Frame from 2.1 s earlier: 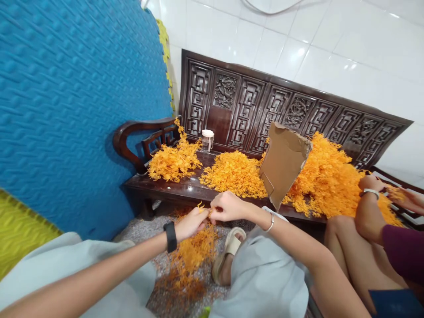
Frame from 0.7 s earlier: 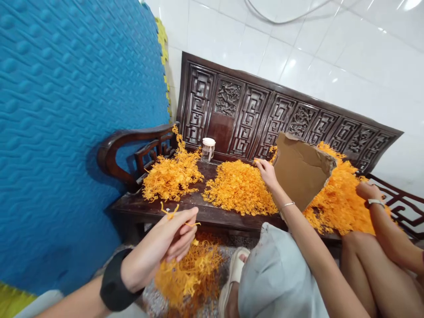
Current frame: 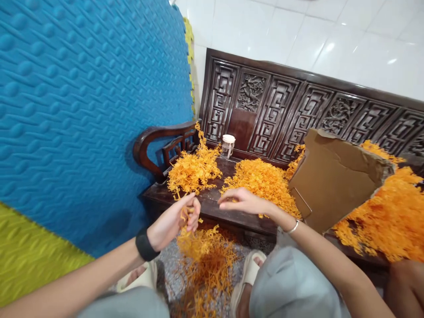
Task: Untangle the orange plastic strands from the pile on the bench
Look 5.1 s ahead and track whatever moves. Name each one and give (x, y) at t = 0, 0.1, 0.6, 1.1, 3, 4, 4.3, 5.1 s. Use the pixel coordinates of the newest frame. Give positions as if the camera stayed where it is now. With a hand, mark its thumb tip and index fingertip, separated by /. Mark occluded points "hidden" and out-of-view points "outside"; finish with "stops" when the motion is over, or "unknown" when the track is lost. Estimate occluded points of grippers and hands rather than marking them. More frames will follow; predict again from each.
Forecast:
orange plastic branched strand bunch: (192, 237) (191, 236) (197, 230) (182, 264) hidden (205, 232) (213, 208) (200, 204)
left hand: (196, 194)/(195, 215) (195, 190)/(197, 209) (208, 184)/(219, 188) (213, 198)/(204, 229) unknown
right hand: (222, 206)/(219, 206) (212, 230)/(210, 225) (205, 216)/(212, 216) (219, 226)/(229, 230) (266, 180)/(265, 180) (219, 213)/(219, 215) (224, 194)/(225, 199) (224, 214)/(214, 211)

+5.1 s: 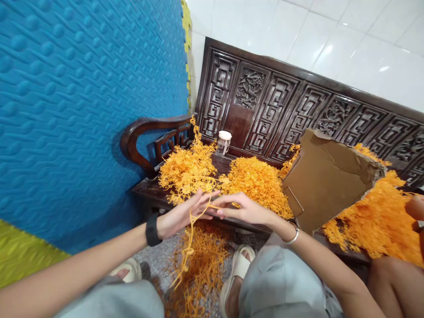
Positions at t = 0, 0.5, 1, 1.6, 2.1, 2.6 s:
orange plastic branched strand bunch: (193, 203) (199, 192) (205, 185) (208, 190) (205, 223) hidden
left hand: (206, 191)/(225, 196) (213, 201)/(217, 208) (213, 207)/(211, 216) (208, 211)/(196, 223) (190, 252)/(175, 267) unknown
right hand: (218, 214)/(208, 211) (228, 191)/(227, 178) (225, 207)/(223, 203) (234, 209)/(241, 206) (248, 239)/(255, 232) (260, 194)/(260, 193)

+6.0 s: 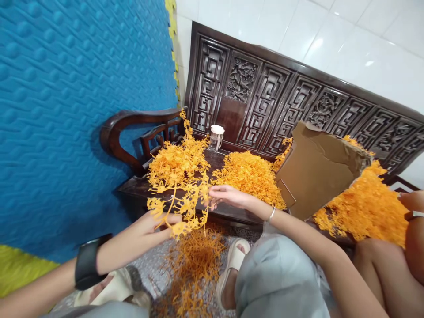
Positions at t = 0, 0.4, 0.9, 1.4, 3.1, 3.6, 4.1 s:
orange plastic branched strand bunch: (182, 205) (186, 199) (182, 201) (178, 204) hidden (186, 209) (193, 207)
right hand: (210, 193)/(206, 199) (224, 196)/(231, 199) (256, 184)/(256, 190) (240, 188)/(241, 188) (252, 186)/(253, 188) (231, 184)/(227, 181) (218, 198)/(213, 194)

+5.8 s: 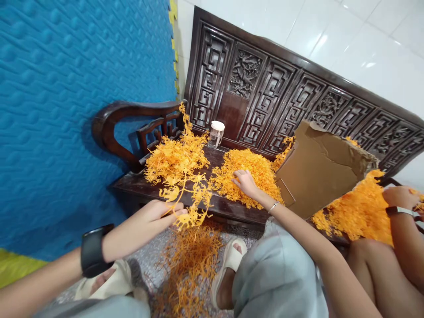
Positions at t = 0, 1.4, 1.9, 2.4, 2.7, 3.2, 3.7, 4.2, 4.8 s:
orange plastic branched strand bunch: hidden (200, 210) (203, 214) (195, 208) (190, 204) (204, 201) (202, 218) (200, 225) (174, 230)
right hand: (233, 180)/(232, 178) (214, 196)/(216, 197) (224, 186)/(229, 190) (239, 177)/(238, 178) (231, 179)/(230, 175) (208, 199)/(195, 186) (206, 200)/(207, 199) (210, 196)/(218, 198) (233, 180)/(232, 177)

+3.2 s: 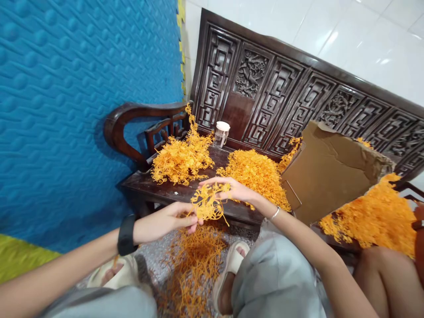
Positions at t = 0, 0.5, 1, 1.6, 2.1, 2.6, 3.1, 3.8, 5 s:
orange plastic branched strand bunch: (209, 201) (206, 218) (204, 225) (178, 229) (189, 226) (189, 226) (192, 226) (180, 228) (205, 213)
left hand: (204, 220)/(201, 228) (200, 207)/(185, 229) (195, 222)/(171, 231) (177, 222)/(150, 236) (193, 218)/(164, 229) (192, 217)/(166, 231) (196, 216)/(171, 227) (183, 216)/(157, 227) (208, 197)/(184, 213)
right hand: (212, 200)/(199, 186) (210, 201)/(212, 199) (214, 197)/(222, 198) (237, 181)/(237, 177) (228, 175)/(225, 173) (219, 194)/(218, 197) (216, 190)/(217, 198) (243, 172)/(243, 166) (224, 166)/(222, 171)

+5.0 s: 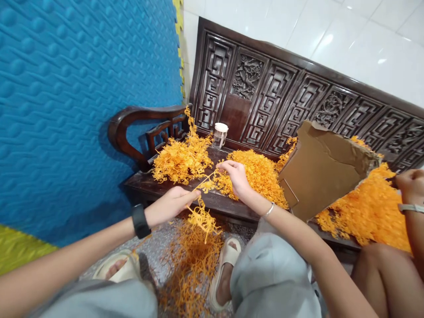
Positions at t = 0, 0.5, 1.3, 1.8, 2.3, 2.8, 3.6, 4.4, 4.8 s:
orange plastic branched strand bunch: (202, 208) (202, 225) (192, 220) (191, 225) (186, 233) (190, 227) (181, 223) (193, 222) (192, 229)
left hand: (205, 192)/(182, 206) (210, 205)/(188, 216) (205, 204)/(180, 214) (202, 210)/(177, 215) (196, 214)/(169, 225) (198, 203)/(171, 219) (188, 207)/(165, 220) (204, 203)/(182, 217) (200, 210)/(179, 223)
right hand: (220, 164)/(219, 168) (249, 141)/(243, 144) (225, 165)/(218, 167) (206, 202)/(205, 199) (214, 199)/(214, 201) (217, 185)/(217, 188) (222, 174)/(221, 179) (210, 194)/(220, 199) (212, 197)/(223, 203)

